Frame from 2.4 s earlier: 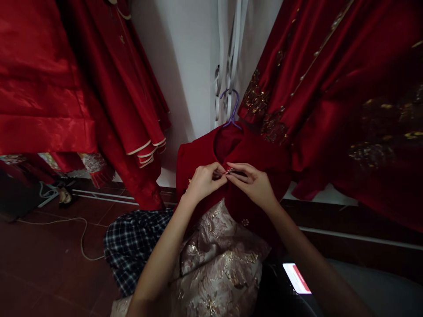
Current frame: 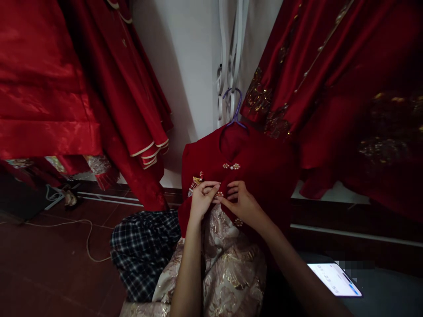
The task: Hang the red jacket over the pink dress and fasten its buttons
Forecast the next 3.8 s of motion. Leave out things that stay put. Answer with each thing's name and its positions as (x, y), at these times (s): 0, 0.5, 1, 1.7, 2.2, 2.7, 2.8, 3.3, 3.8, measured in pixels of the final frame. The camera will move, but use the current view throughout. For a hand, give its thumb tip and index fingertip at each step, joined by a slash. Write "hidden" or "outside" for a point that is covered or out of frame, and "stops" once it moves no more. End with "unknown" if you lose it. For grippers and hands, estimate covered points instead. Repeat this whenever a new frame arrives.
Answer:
left hand: (221, 186)/(220, 184) (210, 186)/(201, 177) (207, 184)/(202, 177) (206, 183)/(203, 177) (204, 183)/(202, 178) (204, 195)/(201, 187) (206, 202)/(204, 194) (209, 204)/(205, 198) (210, 210)/(213, 203)
right hand: (220, 197)/(228, 188) (232, 193)/(234, 190) (214, 179)/(218, 176) (209, 180)/(211, 178) (209, 179)/(209, 178) (225, 201)/(222, 200) (227, 206)/(227, 205) (223, 215)/(225, 210) (218, 204)/(221, 197)

